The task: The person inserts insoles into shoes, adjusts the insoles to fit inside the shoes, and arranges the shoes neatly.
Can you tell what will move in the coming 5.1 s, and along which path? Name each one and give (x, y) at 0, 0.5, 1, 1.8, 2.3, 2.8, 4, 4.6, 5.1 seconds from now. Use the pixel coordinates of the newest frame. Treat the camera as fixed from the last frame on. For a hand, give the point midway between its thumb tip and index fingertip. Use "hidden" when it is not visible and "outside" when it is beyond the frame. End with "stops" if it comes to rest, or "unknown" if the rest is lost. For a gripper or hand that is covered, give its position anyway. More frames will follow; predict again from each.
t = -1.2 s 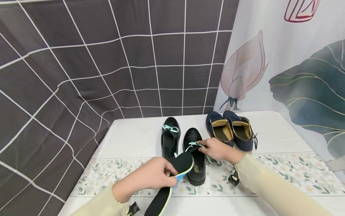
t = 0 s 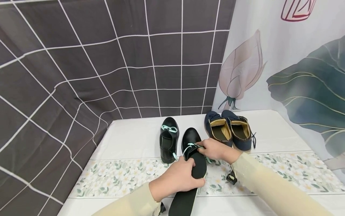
black insole with green edge: (189, 186) (189, 180) (191, 176) (197, 176) (196, 173) (195, 169) (196, 170) (194, 172) (193, 166)
left hand: (202, 175) (195, 173) (195, 169) (199, 165) (199, 161) (198, 155) (199, 154) (200, 160) (200, 169)

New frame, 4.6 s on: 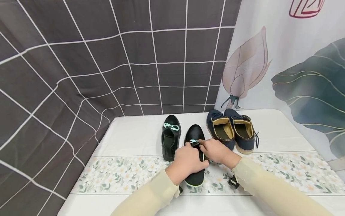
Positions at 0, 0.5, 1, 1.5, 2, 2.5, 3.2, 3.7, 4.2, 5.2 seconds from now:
black insole with green edge: (196, 171) (195, 165) (196, 164) (197, 161) (197, 159) (196, 157) stops
left hand: (202, 159) (203, 168) (202, 160) (203, 156) (207, 168) (201, 164) (204, 160) (205, 168) (203, 168) (199, 167)

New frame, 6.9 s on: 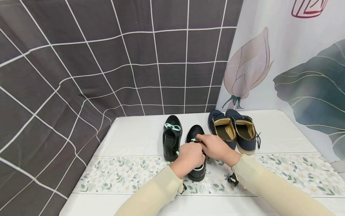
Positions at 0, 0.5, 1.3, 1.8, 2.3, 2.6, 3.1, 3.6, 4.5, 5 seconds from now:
left hand: (202, 157) (203, 154) (202, 164) (202, 167) (201, 164) (202, 164) (203, 166) (197, 167) (205, 167) (205, 172)

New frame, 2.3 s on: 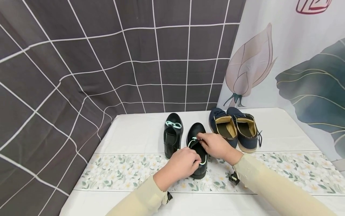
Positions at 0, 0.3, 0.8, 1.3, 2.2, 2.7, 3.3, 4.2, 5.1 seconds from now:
left hand: (203, 162) (203, 162) (204, 164) (198, 165) (206, 165) (206, 170) (202, 175) (205, 171) (188, 155)
right hand: (202, 142) (202, 142) (202, 142) (202, 143) (201, 142) (201, 142) (201, 143) (201, 143) (209, 144)

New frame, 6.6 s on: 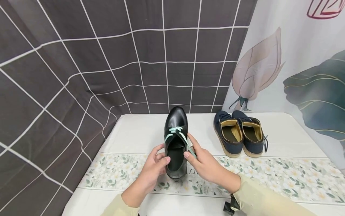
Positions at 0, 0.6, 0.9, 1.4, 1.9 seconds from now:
black insole with green edge: (176, 155) (149, 140) (149, 141) (157, 139) (159, 140)
black leather shoe with mint laces: (176, 142) (150, 132) (149, 134) (157, 135) (160, 136)
left hand: (169, 151) (144, 141) (143, 140) (152, 139) (155, 138)
right hand: (188, 143) (184, 156) (187, 159) (193, 161) (196, 163)

